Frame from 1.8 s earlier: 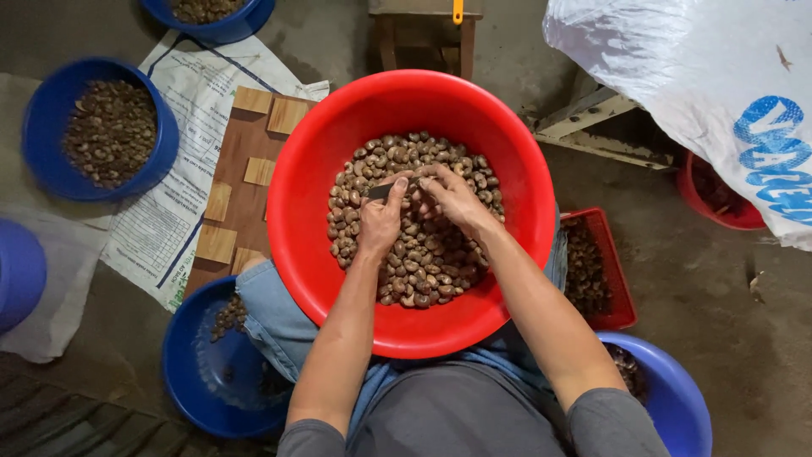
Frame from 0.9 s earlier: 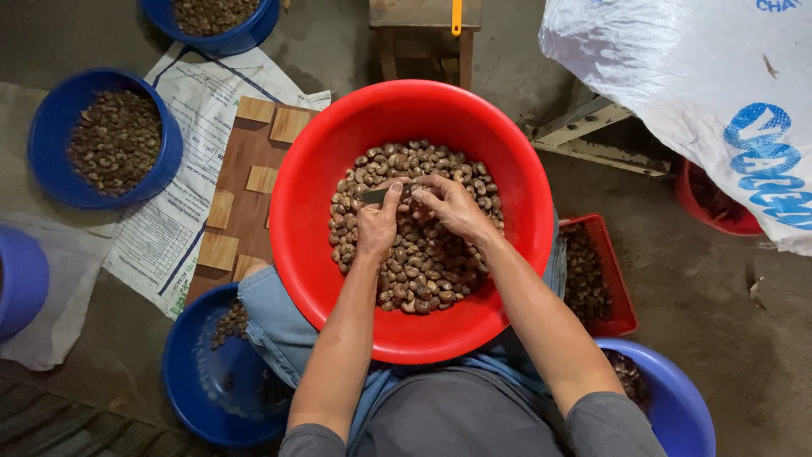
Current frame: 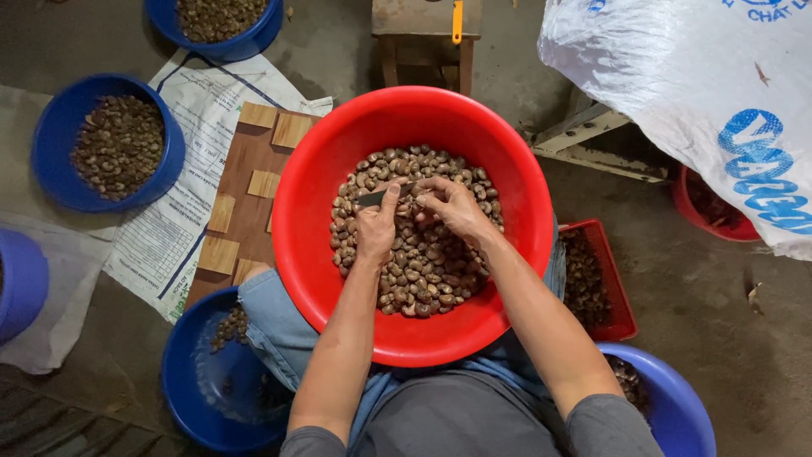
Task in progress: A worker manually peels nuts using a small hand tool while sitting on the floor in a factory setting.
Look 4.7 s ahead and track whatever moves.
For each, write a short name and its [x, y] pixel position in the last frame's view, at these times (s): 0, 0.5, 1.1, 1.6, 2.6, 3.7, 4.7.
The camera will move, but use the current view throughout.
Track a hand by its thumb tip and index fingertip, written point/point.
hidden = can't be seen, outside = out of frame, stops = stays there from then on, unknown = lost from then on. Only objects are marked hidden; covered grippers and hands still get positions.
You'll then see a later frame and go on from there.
left hand: [391, 189]/[401, 183] [399, 188]/[411, 182] [406, 188]/[412, 190] [409, 191]/[417, 186] [397, 188]/[409, 180] stops
right hand: [421, 198]/[416, 187] [422, 194]/[418, 180] [422, 198]/[417, 180] [424, 199]/[420, 179] [452, 198]/[443, 175] [594, 237]/[602, 226] [425, 190]/[421, 180]

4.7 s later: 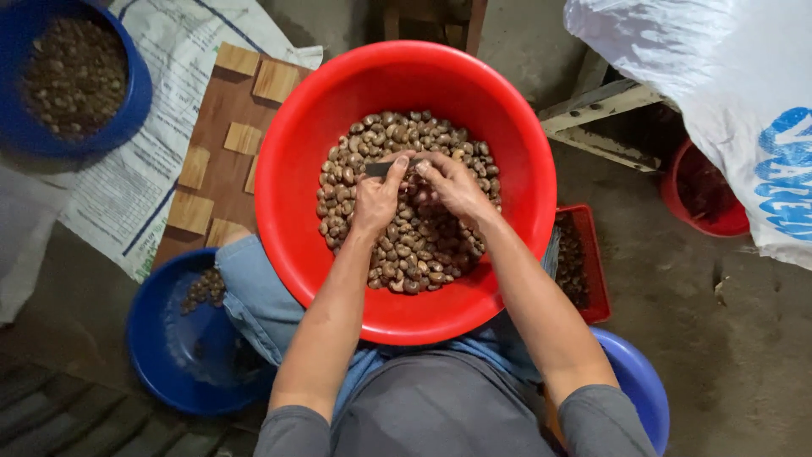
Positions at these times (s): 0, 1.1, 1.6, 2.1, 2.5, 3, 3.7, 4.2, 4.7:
small dark peeling knife: [379, 169] [371, 171] [390, 169] [388, 167] [395, 168] [393, 168] [390, 170] [390, 167] [401, 174]
brown cashew nut: [416, 166] [416, 161] [424, 172] [433, 165] [436, 164] [441, 160] [429, 170] hidden hidden
left hand: [401, 159]/[411, 153] [394, 159]/[403, 152] [412, 165]/[418, 157] [408, 161]/[416, 154] [409, 161]/[418, 154] [411, 165]/[418, 158] [411, 165]/[418, 164] [413, 166]/[417, 182] [417, 180]/[412, 207]
right hand: [424, 167]/[419, 155] [425, 161]/[422, 149] [427, 166]/[426, 156] [435, 167]/[439, 161] [442, 165]/[439, 154] [448, 160]/[445, 151] [434, 169]/[433, 159] [570, 183]/[577, 171] [574, 341]/[586, 346]

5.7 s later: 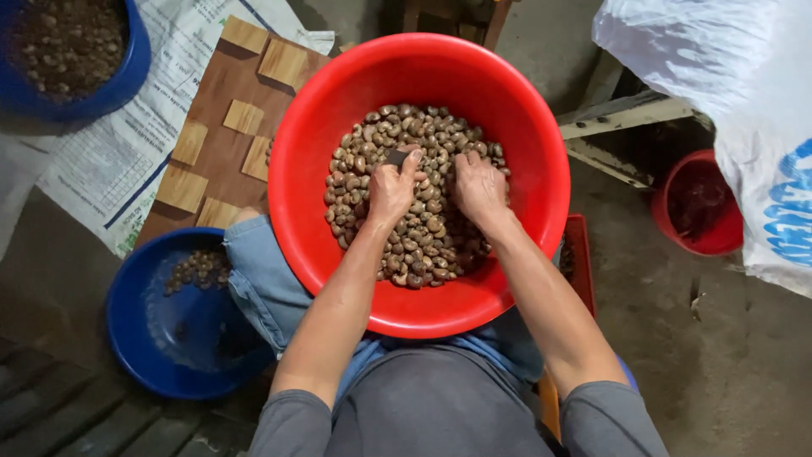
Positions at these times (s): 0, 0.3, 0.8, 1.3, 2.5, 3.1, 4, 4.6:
right hand: [462, 174]/[463, 170] [440, 165]/[441, 153] [443, 169]/[442, 152] [442, 170]/[442, 154] [444, 162]/[436, 160] [447, 159]/[443, 164] [570, 313]/[575, 319] [598, 253]/[607, 249]

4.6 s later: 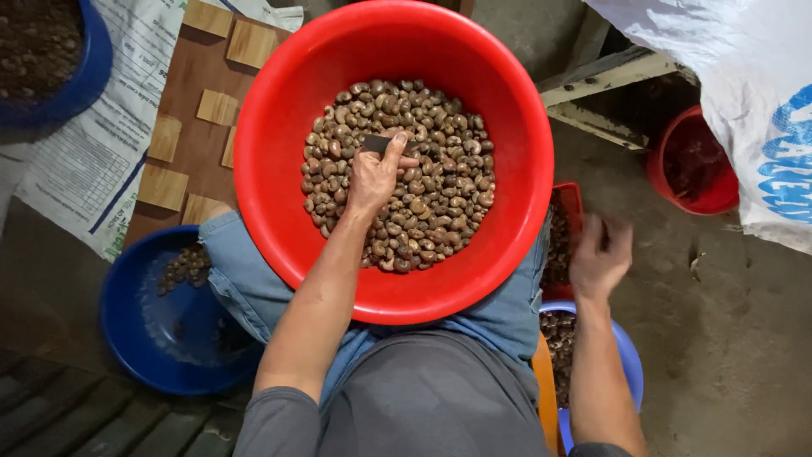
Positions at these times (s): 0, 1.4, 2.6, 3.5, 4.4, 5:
small dark peeling knife: [378, 145] [368, 153] [366, 154] [365, 148] [361, 142] [375, 153]
left hand: [400, 138]/[408, 137] [392, 140]/[405, 129] [390, 141]/[404, 129] [391, 138]/[402, 127] [378, 133]/[387, 131] [400, 153]/[400, 148]
right hand: [593, 220]/[602, 215] [418, 137]/[421, 136] [415, 144]/[417, 130] [414, 136]/[405, 140] [616, 185]/[617, 170] [593, 324]/[577, 337]

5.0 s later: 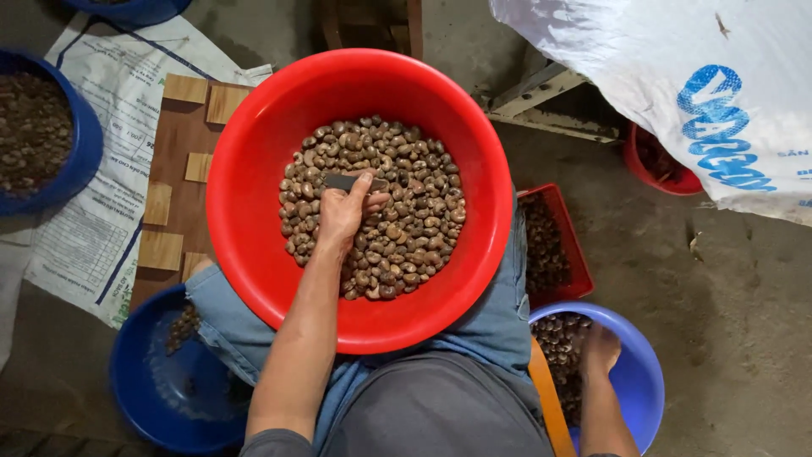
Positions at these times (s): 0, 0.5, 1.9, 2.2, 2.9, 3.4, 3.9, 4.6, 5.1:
small dark peeling knife: [346, 182] [336, 177] [326, 187] [326, 188] [335, 188] [328, 184] [337, 188] [333, 188] [344, 179]
left hand: [369, 178]/[371, 173] [359, 172]/[367, 165] [353, 169]/[362, 159] [354, 172]/[362, 163] [358, 175]/[366, 168] [353, 171]/[359, 164] [362, 173]/[369, 164] stops
right hand: [600, 318]/[586, 333] [435, 159]/[428, 142] [376, 173]/[371, 154] [377, 173]/[371, 155] [376, 181]/[373, 162] [377, 182]/[375, 159] [382, 182]/[376, 158] [381, 180]/[375, 160] [556, 197]/[569, 183]

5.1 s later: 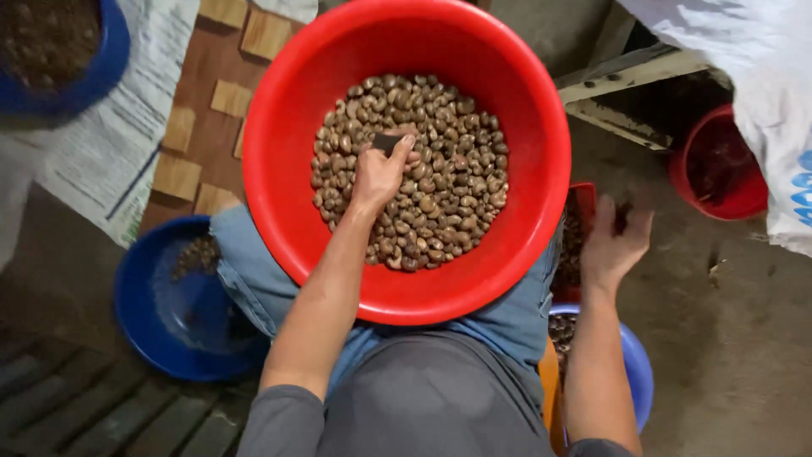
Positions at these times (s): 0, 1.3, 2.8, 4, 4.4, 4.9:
right hand: [609, 199]/[627, 187] [489, 157]/[486, 144] [425, 148]/[442, 139] [598, 229]/[595, 241] [598, 315]/[610, 320] [472, 156]/[474, 137]

